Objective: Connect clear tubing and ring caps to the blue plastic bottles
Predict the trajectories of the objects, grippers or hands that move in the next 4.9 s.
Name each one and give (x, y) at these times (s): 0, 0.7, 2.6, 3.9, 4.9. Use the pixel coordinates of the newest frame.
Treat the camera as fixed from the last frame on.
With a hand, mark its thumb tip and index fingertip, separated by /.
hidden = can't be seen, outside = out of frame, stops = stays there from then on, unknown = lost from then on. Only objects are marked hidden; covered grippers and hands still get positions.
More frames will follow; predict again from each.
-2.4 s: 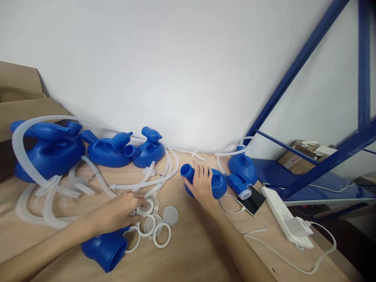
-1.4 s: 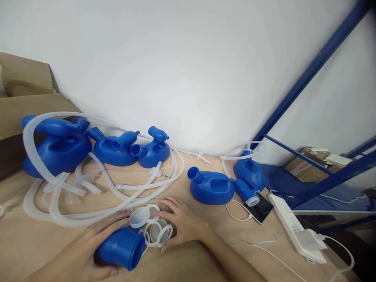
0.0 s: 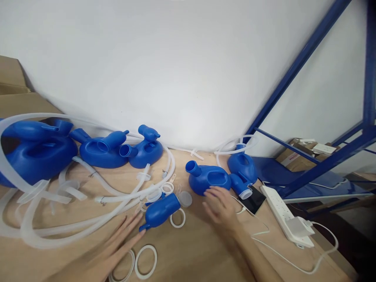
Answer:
blue funnel attachment with hook: (239, 185) (237, 182) (192, 170) (181, 168) (168, 147)
long clear tube with cap: (226, 146) (226, 146) (201, 131) (224, 149) (212, 150)
clear lid with strap: (246, 193) (244, 190) (235, 176) (176, 186) (177, 180)
white plastic ring: hidden hidden (209, 176) (175, 170) (162, 142)
right hand: (206, 201)/(204, 191) (240, 188)/(245, 182) (250, 180)/(224, 157) (194, 167)/(187, 160) (185, 178)/(186, 178)

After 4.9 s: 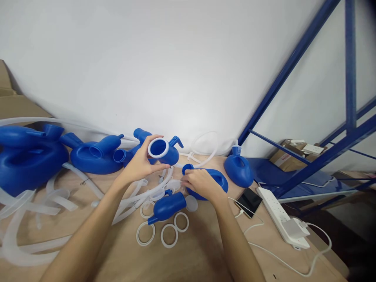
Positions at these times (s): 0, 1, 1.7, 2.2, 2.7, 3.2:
blue funnel attachment: (169, 207) (176, 198) (223, 169) (219, 173) (215, 167) (209, 163)
blue funnel attachment with hook: (165, 152) (169, 153) (172, 157) (176, 162) (173, 160) (176, 162)
long clear tube with cap: (209, 153) (210, 152) (213, 147) (215, 147) (214, 146) (212, 145)
clear lid with strap: (174, 186) hidden (160, 204) stops
white plastic ring: (158, 147) (162, 148) (165, 153) (170, 158) (166, 156) (169, 158)
left hand: (171, 164)/(163, 137) (173, 165)/(165, 135) (175, 168)/(169, 141) (178, 173)/(174, 150) (175, 171)/(170, 147) (178, 173)/(172, 149)
right hand: (182, 183)/(183, 183) (185, 195)/(177, 180) (224, 162)/(225, 161) (216, 189)/(217, 157) (218, 171)/(213, 159) (211, 163)/(211, 151)

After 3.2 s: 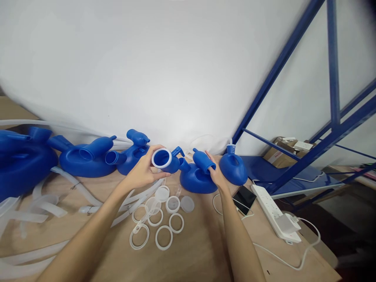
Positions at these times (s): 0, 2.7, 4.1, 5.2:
blue funnel attachment: (203, 161) (211, 155) stops
blue funnel attachment with hook: (169, 161) (53, 220) (134, 156) (156, 148)
long clear tube with cap: (204, 143) (140, 159) (188, 151) (190, 138)
white plastic ring: (162, 158) (154, 213) stops
left hand: (170, 173)/(164, 149) (149, 151)/(150, 157) unknown
right hand: (205, 162)/(205, 150) (147, 182)/(148, 161) (160, 167)/(158, 157) (183, 156)/(179, 153)

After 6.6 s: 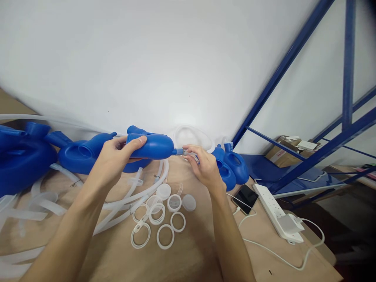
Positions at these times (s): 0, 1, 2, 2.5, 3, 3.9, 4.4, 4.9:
blue funnel attachment with hook: (151, 146) (157, 159) hidden hidden (33, 108) (130, 138) (141, 144) (137, 141)
long clear tube with cap: (195, 139) (201, 148) (202, 168) (198, 147) (200, 136) (198, 133) (187, 138) (185, 143)
left hand: (148, 136)/(143, 142) (160, 157)/(152, 145) unknown
right hand: (186, 155)/(184, 153) (178, 160)/(167, 169) (127, 201)/(153, 207) (155, 173)/(156, 165) (189, 150)/(188, 135) (182, 158)/(189, 159) (166, 163)/(164, 159) (166, 168)/(165, 164)

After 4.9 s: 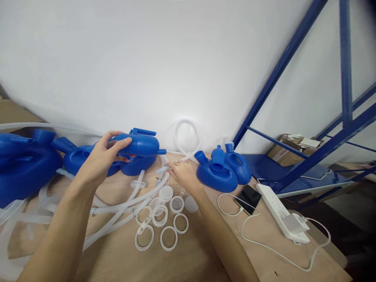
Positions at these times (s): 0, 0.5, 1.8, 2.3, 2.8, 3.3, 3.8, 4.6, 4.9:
blue plastic bottle with handle: (239, 168) (239, 168) (245, 156) (221, 138) (186, 154) (188, 164) (188, 177) (190, 189) (189, 187)
blue funnel attachment with hook: (139, 145) (157, 155) (86, 153) (94, 150) (104, 148) (164, 145) (177, 146) (176, 159) (177, 155)
long clear tube with cap: (186, 145) (176, 133) (154, 146) (110, 94) (27, 125) (46, 156) (46, 164) (48, 165) (44, 165)
left hand: (134, 137)/(127, 136) (146, 135)/(158, 149) (85, 139)/(75, 142) unknown
right hand: (168, 170)/(167, 166) (158, 176)/(141, 178) (251, 156)/(256, 158) (241, 136)/(238, 140) (194, 146)/(196, 148) (187, 152)/(189, 152) (187, 162)/(187, 163) (190, 175)/(189, 174) (190, 174)/(190, 172)

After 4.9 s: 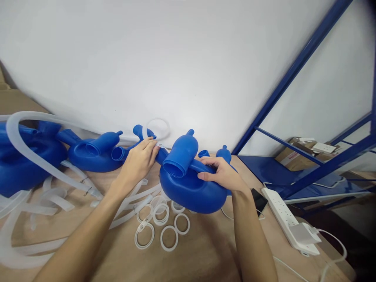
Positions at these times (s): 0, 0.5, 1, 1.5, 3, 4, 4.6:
blue plastic bottle with handle: (193, 188) (191, 188) (202, 188) (212, 183) (199, 188) (201, 190) (214, 180)
blue funnel attachment with hook: (181, 154) (175, 157) (193, 160) (209, 155) (191, 162) (190, 165) (209, 178)
long clear tube with cap: (38, 159) (33, 162) (46, 147) (43, 161) stops
small white plastic ring: hidden hidden (158, 153) (173, 144) (154, 161) (155, 161) (141, 150)
left hand: (159, 146)/(160, 144) (156, 144)/(155, 151) (144, 147)/(142, 130) (163, 160)/(164, 162) (167, 150)/(148, 163) (165, 152)/(156, 165) (152, 140)/(137, 151)
right hand: (195, 176)/(195, 173) (191, 178)/(193, 177) (207, 178)/(206, 176) (217, 173)/(221, 172) (200, 173)/(202, 170) (203, 174)/(206, 173) (222, 175)/(218, 174)

